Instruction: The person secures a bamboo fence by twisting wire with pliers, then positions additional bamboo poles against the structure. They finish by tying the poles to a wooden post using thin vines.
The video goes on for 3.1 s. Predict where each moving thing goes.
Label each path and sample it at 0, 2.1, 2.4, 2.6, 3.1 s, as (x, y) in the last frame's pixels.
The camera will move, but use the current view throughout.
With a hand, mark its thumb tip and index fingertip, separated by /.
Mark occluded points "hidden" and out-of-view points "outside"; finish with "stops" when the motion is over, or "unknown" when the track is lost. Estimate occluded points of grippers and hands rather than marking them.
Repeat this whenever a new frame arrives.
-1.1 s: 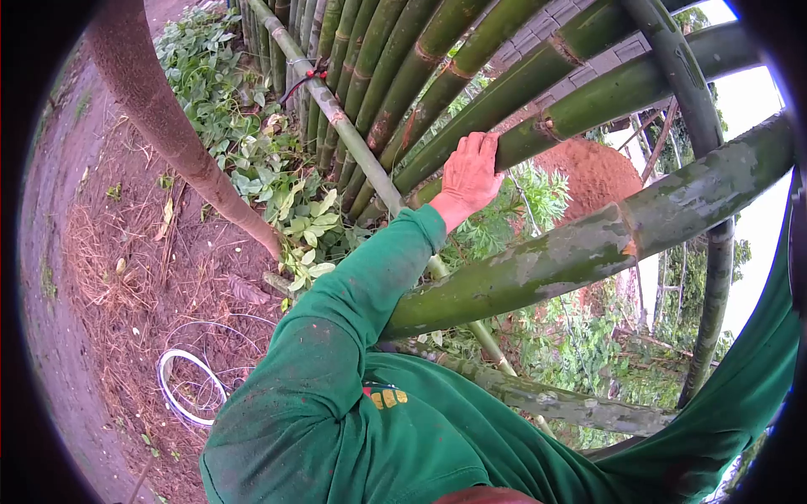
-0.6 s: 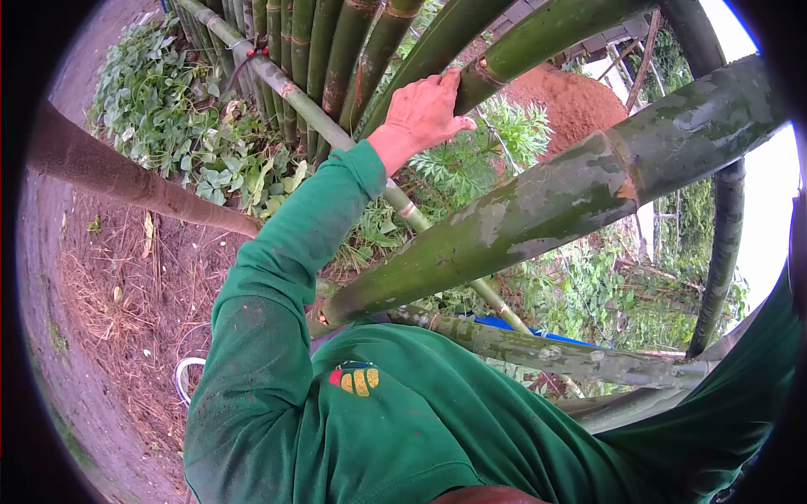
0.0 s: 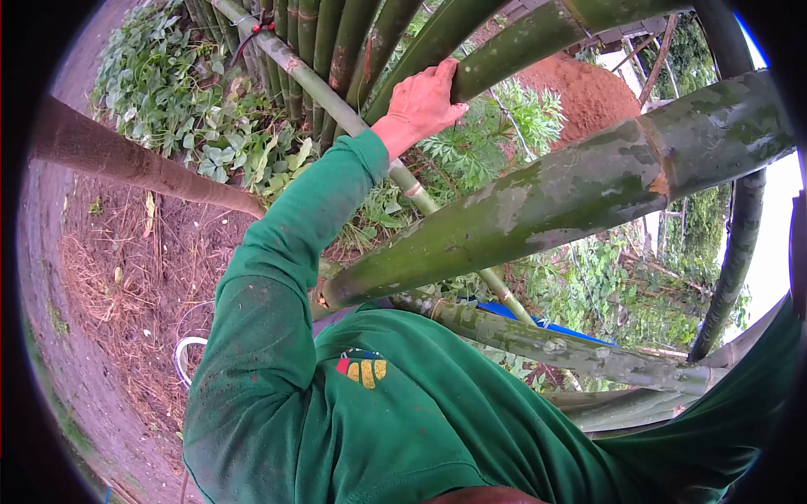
green bamboo pole with pale patches: (605, 179) hidden (329, 106) outside (585, 106)
dark green bamboo pole: (530, 38) (439, 76) stops

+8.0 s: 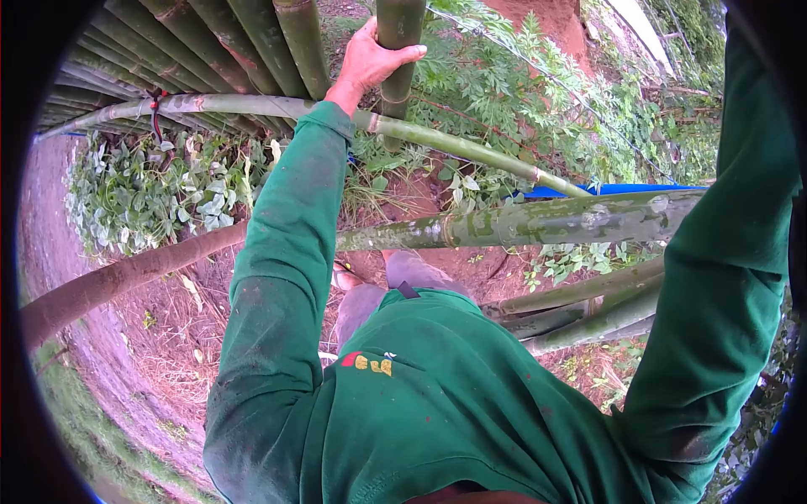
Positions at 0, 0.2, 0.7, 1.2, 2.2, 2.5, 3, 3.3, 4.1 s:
green bamboo pole with pale patches: (401, 23) (420, 21) (431, 25) (401, 28) (441, 43) (451, 41) (426, 82) stops
dark green bamboo pole: (300, 31) (300, 31) (300, 31) (300, 31) (300, 31) (300, 31) (300, 31) (300, 31) (374, 89)
left hand: (426, 54)/(408, 31) (434, 76)/(422, 50) (446, 80)/(438, 57) (420, 67)/(416, 52) (449, 94)/(430, 72) (448, 101)/(436, 84) (368, 180)/(357, 161) (294, 249)/(288, 244) (342, 132)/(315, 119)

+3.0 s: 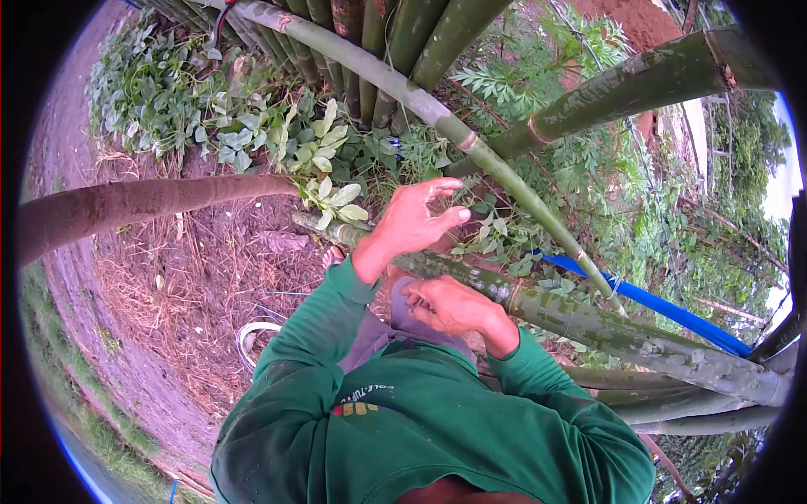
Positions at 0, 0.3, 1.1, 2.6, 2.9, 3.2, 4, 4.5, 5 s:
green bamboo pole with pale patches: (643, 82) (643, 82) (643, 82) (643, 82) (643, 82) (643, 82) (643, 82) (643, 82) (637, 134)
dark green bamboo pole: (460, 28) (460, 28) (465, 99) (483, 103) (478, 99) (474, 94) (521, 31) stops
left hand: (460, 212)/(451, 181) (319, 232)/(312, 222) (417, 128)/(395, 101) (397, 162)/(388, 140) (385, 178)/(387, 155) (379, 183)/(384, 161) (373, 210)/(371, 187) (336, 215)/(333, 191) (398, 195)/(399, 175)
right hand: (416, 307)/(407, 290) (401, 190)/(410, 186) (410, 135)/(416, 127) (402, 128)/(407, 117) (399, 131)/(405, 120) (389, 131)/(399, 133) (375, 171)/(380, 156) (505, 167)/(523, 169) (494, 141)/(514, 121)

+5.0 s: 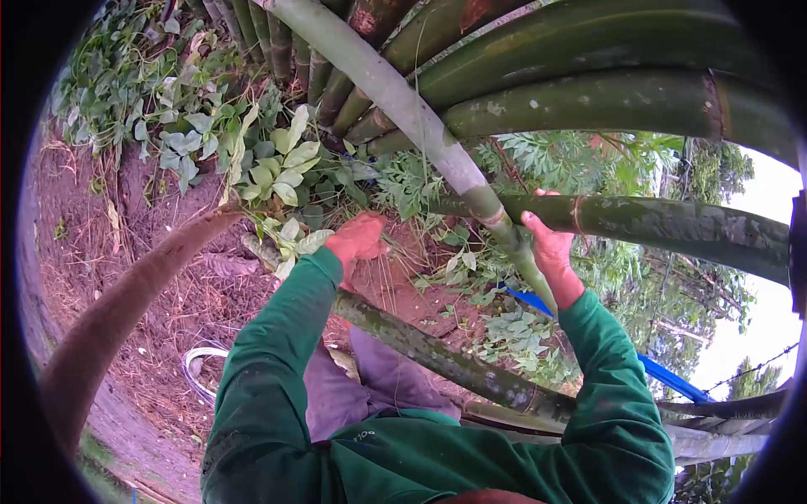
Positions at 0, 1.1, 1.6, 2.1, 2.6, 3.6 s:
green bamboo pole with pale patches: (656, 224) (605, 182) (574, 162) (714, 146) hidden hidden
mottled green bamboo pole: (504, 388) (504, 388) (504, 388) (504, 388) (504, 388) (647, 353)
left hand: (381, 246)/(382, 218) (386, 232)/(383, 205) (380, 241)/(380, 207) (442, 284)/(447, 226) unknown
right hand: (522, 217)/(544, 192) (595, 208)/(604, 159) (501, 170)/(509, 153) (492, 164)/(522, 140) (489, 166)/(515, 129) (582, 426)/(604, 402)

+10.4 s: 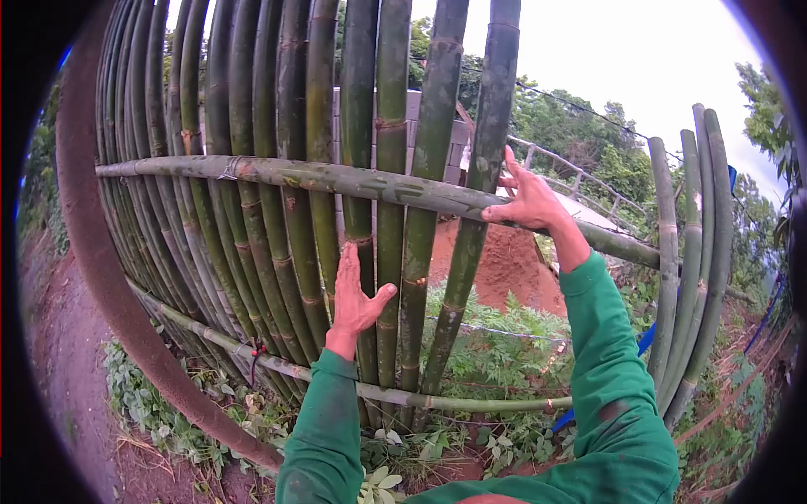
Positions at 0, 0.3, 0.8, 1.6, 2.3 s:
mottled green bamboo pole: (473, 227) (470, 261) stops
grey-green bamboo pole: (667, 277) (667, 277) (662, 320) (691, 334) (697, 343)
left hand: (397, 289)/(353, 245) (419, 397)/(403, 372) (573, 466)/(579, 450) (653, 108)/(643, 109) (695, 199)/(687, 197)
right hand: (485, 215)/(508, 147) (557, 303)/(586, 264) (636, 415)/(663, 387) (597, 496)/(603, 475) (636, 425)/(659, 399)

